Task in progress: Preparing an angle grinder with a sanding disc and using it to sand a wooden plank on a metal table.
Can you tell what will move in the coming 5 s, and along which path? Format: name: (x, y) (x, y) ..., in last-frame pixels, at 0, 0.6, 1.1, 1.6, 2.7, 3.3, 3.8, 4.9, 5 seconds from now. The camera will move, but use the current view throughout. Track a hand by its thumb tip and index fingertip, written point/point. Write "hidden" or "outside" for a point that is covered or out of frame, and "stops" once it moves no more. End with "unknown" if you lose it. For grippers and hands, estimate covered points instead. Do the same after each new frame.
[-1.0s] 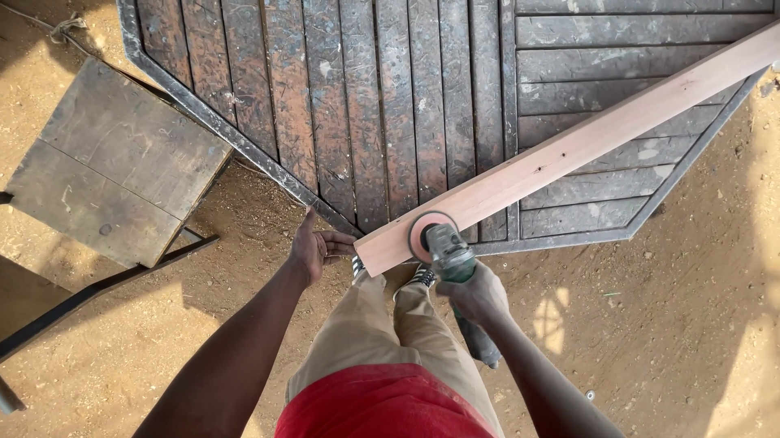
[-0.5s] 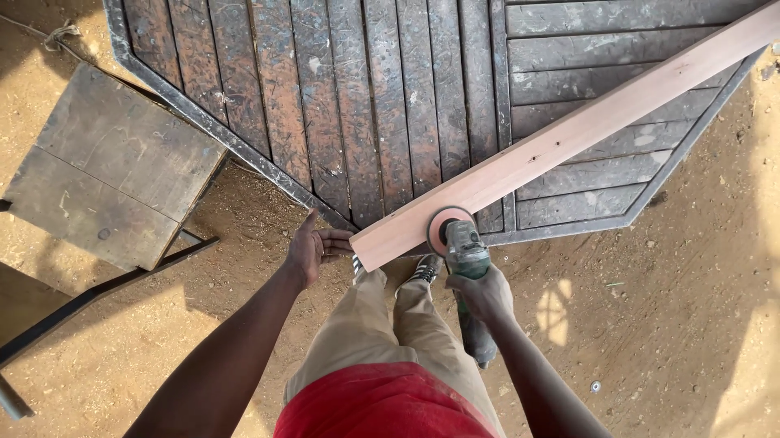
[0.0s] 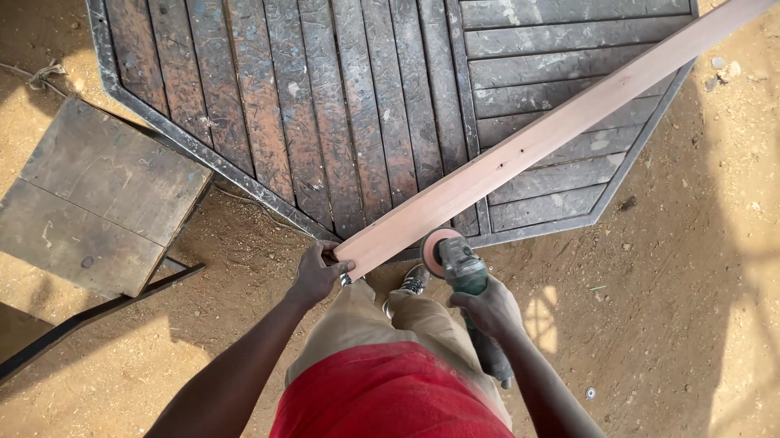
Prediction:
green angle grinder with sanding disc: (467, 280) (542, 230) (403, 277) (466, 240) (414, 246) (394, 274) (472, 239) (539, 215) (549, 209)
long pale wooden plank: (551, 131) (550, 149) (544, 152) (537, 157) (537, 152) (534, 154) (552, 150) (598, 137) (609, 134)
left hand: (355, 267)/(338, 249) (347, 273)/(337, 245) (351, 272)/(336, 243) (323, 272)/(335, 244) (310, 274)/(325, 232) (314, 273)/(326, 233) (333, 281)/(336, 241) (347, 269)/(333, 235) (361, 268)/(347, 233)
right hand: (444, 303)/(466, 298) (519, 253)/(545, 246) (402, 307)/(420, 279) (449, 268)/(474, 248) (404, 275)/(430, 250) (393, 304)/(410, 270) (458, 263)/(483, 241) (521, 238)/(542, 224) (531, 231)/(552, 218)

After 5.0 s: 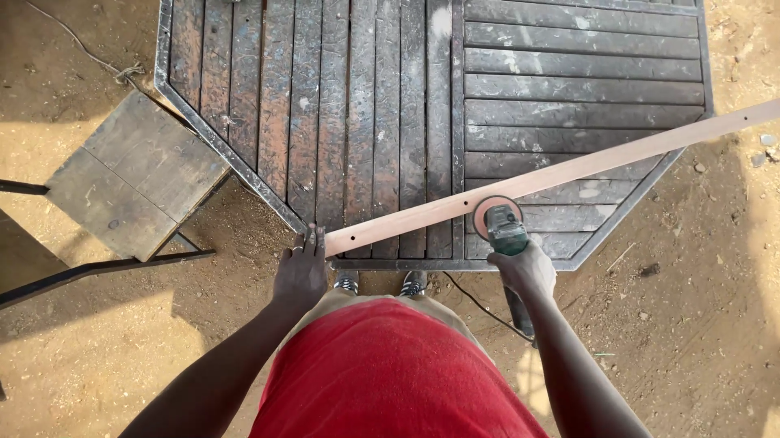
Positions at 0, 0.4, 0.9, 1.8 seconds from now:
green angle grinder with sanding disc: (509, 241) (447, 251) (473, 231) (452, 233)
long pale wooden plank: (558, 174) (555, 178) (535, 184) (526, 187)
left hand: (326, 265)/(319, 231) (353, 288)/(335, 244) (345, 290)/(335, 247) (342, 292)/(340, 242)
right hand: (487, 259)/(514, 251) (441, 277)/(461, 256) (463, 260)/(483, 238) (451, 260)/(464, 239)

